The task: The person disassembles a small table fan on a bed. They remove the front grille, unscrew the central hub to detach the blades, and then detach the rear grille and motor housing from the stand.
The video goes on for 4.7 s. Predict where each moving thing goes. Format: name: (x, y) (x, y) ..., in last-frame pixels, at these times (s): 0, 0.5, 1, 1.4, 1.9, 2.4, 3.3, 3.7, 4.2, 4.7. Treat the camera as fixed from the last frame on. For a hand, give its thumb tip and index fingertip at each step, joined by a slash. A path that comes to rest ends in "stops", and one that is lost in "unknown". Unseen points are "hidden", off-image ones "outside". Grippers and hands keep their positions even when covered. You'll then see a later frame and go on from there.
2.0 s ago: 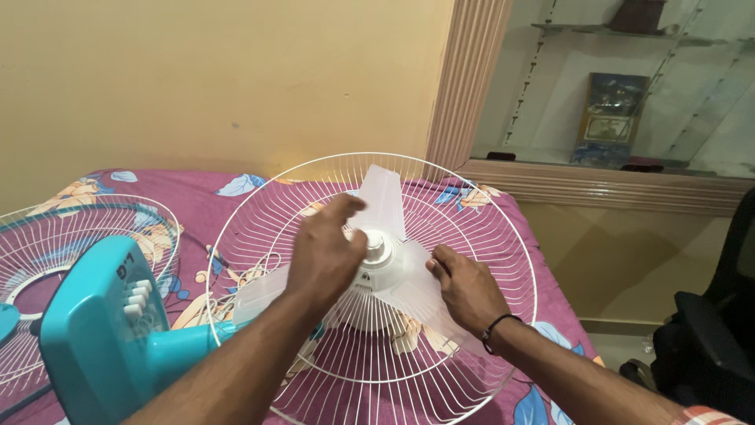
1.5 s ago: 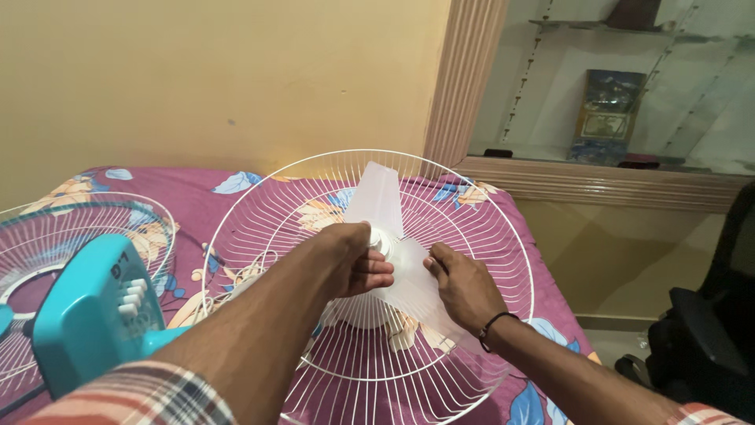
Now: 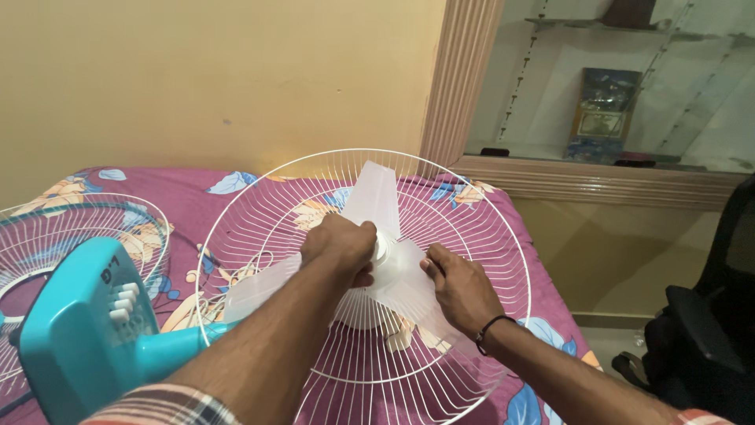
white round blade cap nut: (376, 246) (374, 245) (366, 245) (375, 244) (369, 245) (361, 230) (285, 284) (340, 312) (361, 320) (300, 355)
translucent three-blade fan rotor: (380, 262) (375, 264) (374, 263) (381, 262) (377, 265) (374, 262) (366, 280) (385, 319) (382, 312) (382, 312)
left hand: (366, 228)/(361, 249) (363, 254)/(379, 229) (327, 233)/(346, 254) (371, 229)/(369, 251) (369, 258)/(348, 238) (365, 244)/(341, 234) (287, 296)/(275, 298) (341, 333)/(319, 319) (363, 342)/(330, 321) (305, 379)/(279, 337)
right hand: (422, 260)/(433, 273) (422, 261)/(433, 274) (423, 261)/(432, 278) (424, 259)/(434, 276) (424, 262)/(434, 276) (424, 263)/(434, 280) (430, 304)/(439, 321) (442, 359)/(444, 375) (473, 386)/(470, 375) (348, 344)/(340, 348)

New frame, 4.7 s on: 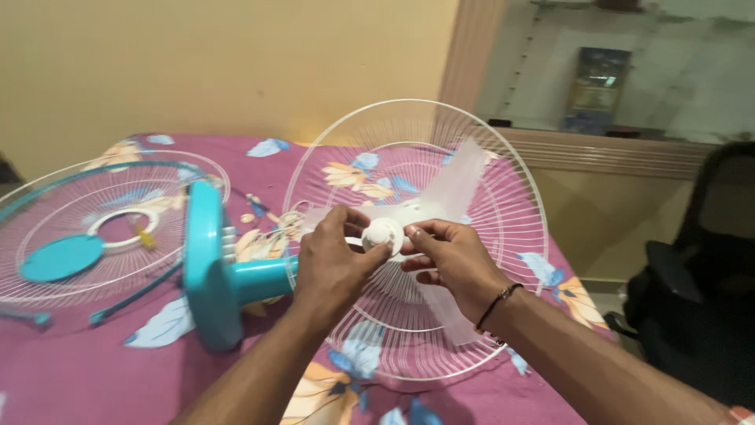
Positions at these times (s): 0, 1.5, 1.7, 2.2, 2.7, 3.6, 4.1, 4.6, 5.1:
white round blade cap nut: (382, 236) (82, 354) (102, 358) (80, 357) hidden hidden hidden hidden (145, 338)
translucent three-blade fan rotor: (416, 224) (416, 224) (416, 224) (416, 224) (416, 224) (416, 224) (438, 228) (429, 229) (424, 233)
left hand: (389, 248)/(364, 227) (46, 362)/(50, 360) (61, 371)/(65, 367) (51, 369)/(50, 339) (68, 270)/(76, 247) (353, 196)/(357, 177) (441, 228)/(430, 204) (423, 248)/(416, 199) (425, 237)/(408, 203)
right hand: (412, 233)/(403, 240) (124, 324)/(126, 333) (121, 329)/(125, 337) (111, 327)/(115, 322) (149, 290)/(149, 292) (453, 248)/(442, 248) (513, 255)/(501, 251) (482, 255)/(475, 248) (455, 237)/(453, 240)

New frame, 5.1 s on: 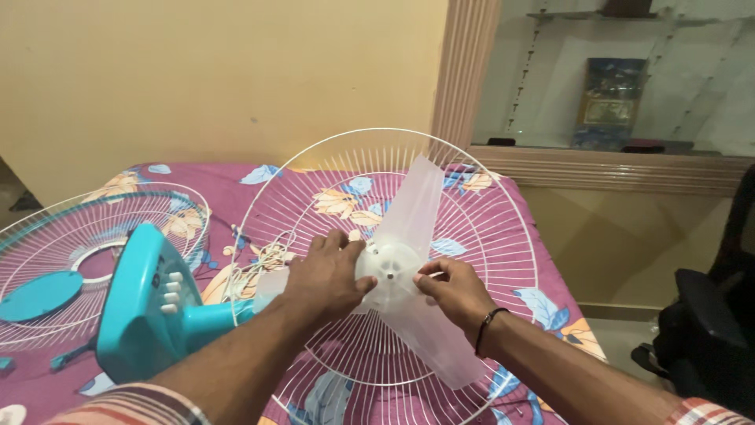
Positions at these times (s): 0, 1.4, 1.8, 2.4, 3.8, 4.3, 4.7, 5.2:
translucent three-blade fan rotor: (390, 272) (396, 268) (396, 269) (399, 272) (189, 225) outside outside (49, 253)
left hand: (376, 283)/(362, 242) (392, 283)/(367, 259) (388, 282)/(368, 253) (390, 284)/(369, 256) (52, 258)/(45, 266) outside outside outside
right hand: (416, 279)/(418, 281) (412, 278)/(411, 292) (410, 279)/(410, 295) (416, 281)/(414, 298) (285, 254)/(292, 271) (39, 291)/(55, 302) (53, 316)/(64, 315) (92, 300)/(106, 281)

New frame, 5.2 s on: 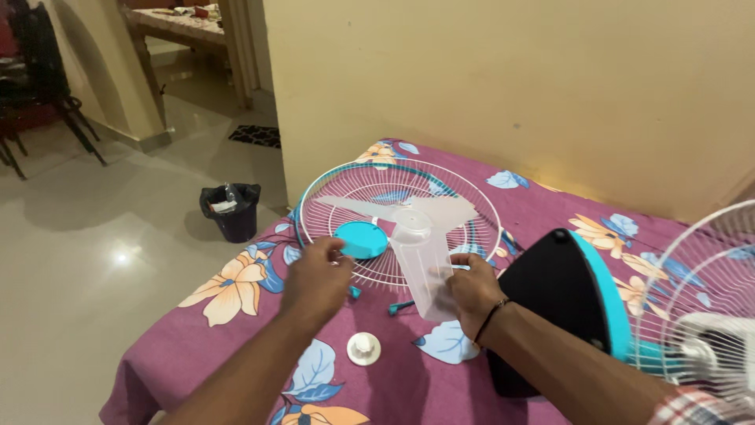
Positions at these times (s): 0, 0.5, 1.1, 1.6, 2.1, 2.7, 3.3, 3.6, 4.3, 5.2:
translucent three-blade fan rotor: (414, 223) (401, 229) (388, 232) stops
teal fan body with white motor and rear grille: (684, 358) (684, 358) (684, 358) (684, 358) (684, 358) (684, 358) (623, 350) (629, 352) (620, 327) (646, 332)
left hand: (350, 259)/(338, 244) (360, 258)/(351, 236) (374, 250)/(369, 225) (473, 237)/(463, 200) (682, 266)/(685, 220) (720, 361)/(696, 303) (587, 410)/(550, 383) (571, 374)/(555, 361) (610, 259)/(600, 233) (568, 353)/(582, 324)
right hand: (444, 279)/(443, 261) (425, 263)/(418, 255) (429, 253)/(429, 243) (520, 236)/(516, 213) outside outside outside outside outside outside

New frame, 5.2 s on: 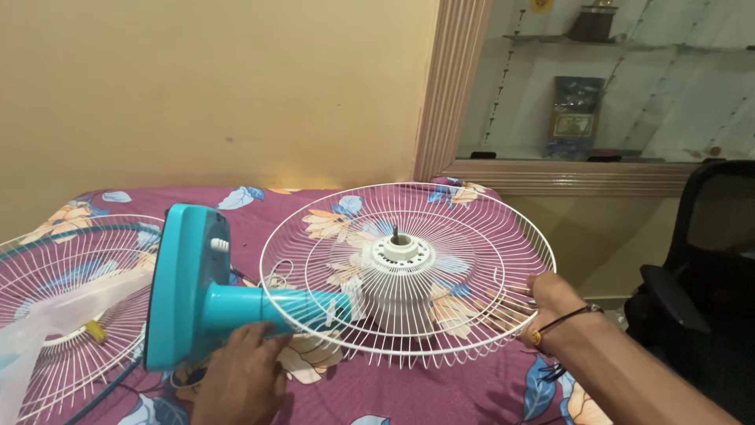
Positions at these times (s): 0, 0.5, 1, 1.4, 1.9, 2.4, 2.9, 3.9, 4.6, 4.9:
teal fan body with white motor and rear grille: (346, 307) (343, 291) (343, 291) (345, 285) (350, 268) (353, 266) (353, 269) (371, 308) (367, 304) (361, 307)
left hand: (277, 367)/(289, 328) (298, 339)/(304, 290) (320, 317)/(300, 314) (309, 315)/(300, 296) (303, 301)/(303, 256) (317, 297)/(320, 264) (310, 301)/(315, 261) (318, 336)/(321, 291) (296, 359)/(307, 300) (301, 355)/(309, 290)
right hand: (527, 277)/(514, 281) (508, 238)/(489, 244) (497, 224)/(492, 194) (441, 253)/(431, 254) (420, 247)/(421, 206) (422, 227)/(423, 181) (427, 229)/(433, 194) (447, 264)/(450, 216) (407, 313)/(413, 258) (375, 301)/(383, 287)

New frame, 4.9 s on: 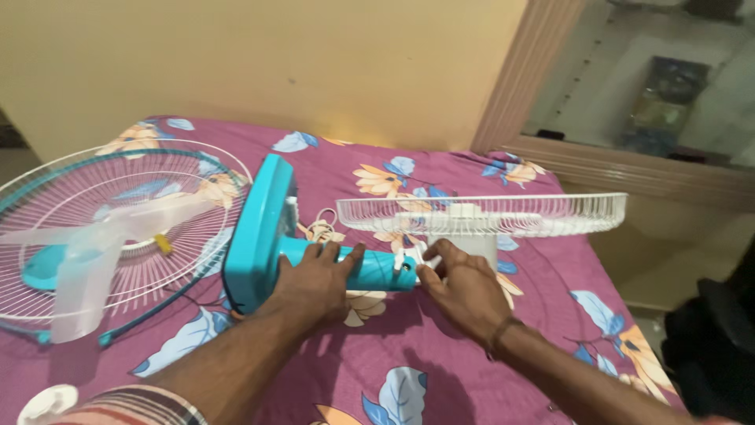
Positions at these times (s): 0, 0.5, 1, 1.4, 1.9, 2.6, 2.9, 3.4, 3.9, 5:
left hand: (344, 304)/(359, 246) (342, 303)/(368, 248) (359, 301)/(360, 227) (354, 299)/(363, 230) (346, 302)/(357, 244) stops
right hand: (424, 268)/(432, 257) (396, 260)/(423, 269) (393, 273)/(416, 258) (396, 271)/(413, 259) (424, 272)/(400, 261) (409, 262)/(426, 255) (384, 262)/(420, 270) (408, 282)/(404, 245) (420, 283)/(409, 250) (405, 272)/(412, 253)

